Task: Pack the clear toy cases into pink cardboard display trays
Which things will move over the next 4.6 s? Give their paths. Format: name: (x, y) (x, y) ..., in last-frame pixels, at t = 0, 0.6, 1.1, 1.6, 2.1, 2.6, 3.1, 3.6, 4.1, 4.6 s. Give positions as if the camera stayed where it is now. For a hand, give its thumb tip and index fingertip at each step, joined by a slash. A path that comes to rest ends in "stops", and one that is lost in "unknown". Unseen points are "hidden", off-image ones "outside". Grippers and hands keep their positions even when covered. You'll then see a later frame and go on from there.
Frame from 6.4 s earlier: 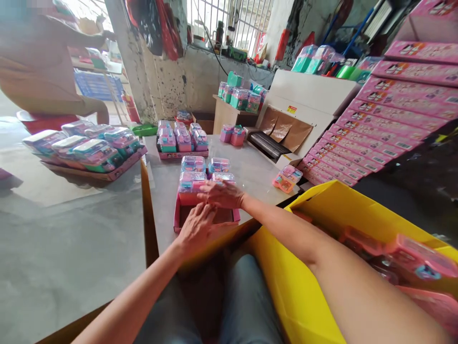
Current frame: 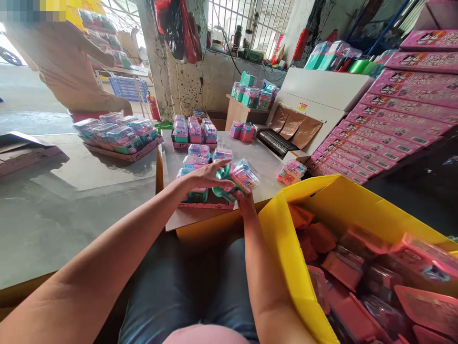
clear toy case with green base: (238, 180) (229, 187) (225, 187) (225, 187) (226, 185) (224, 188) (225, 188) (227, 188) (226, 183) (73, 144)
left hand: (230, 186)/(230, 159) (217, 199)/(224, 177) (202, 190)/(209, 167) (203, 194)/(206, 176) (200, 193)/(203, 176) (204, 196)/(208, 176) (203, 192)/(209, 177) (218, 207)/(211, 192) (218, 209)/(216, 198) (207, 163)/(204, 157)
right hand: (235, 190)/(235, 178) (225, 200)/(235, 179) (224, 196)/(226, 171) (210, 199)/(210, 192) (215, 200)/(210, 201) (211, 183)/(211, 174) (213, 191)/(210, 179) (216, 182)/(214, 172) (211, 181)/(213, 170) (210, 159)/(219, 156)

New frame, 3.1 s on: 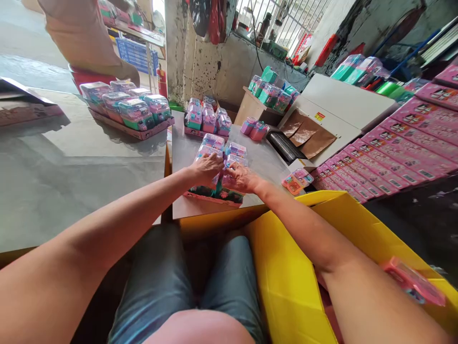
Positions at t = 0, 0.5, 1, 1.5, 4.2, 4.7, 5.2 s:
pink cardboard display tray: (213, 197) (210, 195) (211, 193) (215, 197) hidden (82, 128) (70, 128)
clear toy case with green base: (231, 183) (234, 184) (233, 179) (81, 107) stops
clear toy case with pink base: (236, 162) (236, 162) (236, 162) (232, 168) (69, 91) stops
clear toy case with pink base: (209, 154) (209, 154) (209, 154) (206, 161) (29, 93) stops
left hand: (214, 184)/(222, 170) (226, 202)/(221, 186) (228, 205)/(226, 193) (222, 155)/(219, 148) unknown
right hand: (224, 185)/(222, 173) (229, 177)/(227, 167) (225, 175)/(226, 164) (226, 152)/(234, 151) (133, 161)/(139, 157) (131, 164)/(138, 159) (130, 167)/(138, 162)

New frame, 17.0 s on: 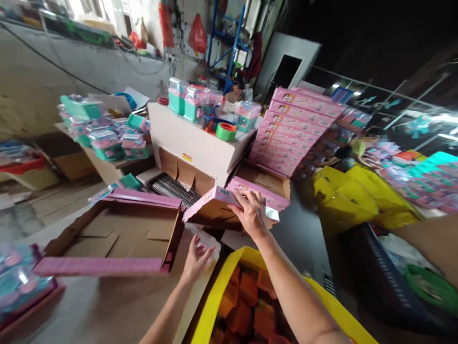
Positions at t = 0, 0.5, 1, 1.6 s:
empty pink cardboard tray: (225, 210) (195, 206) (164, 202) hidden
right hand: (229, 203)/(230, 188) (231, 178)/(236, 163) (294, 187)/(295, 183) (298, 124)/(314, 95)

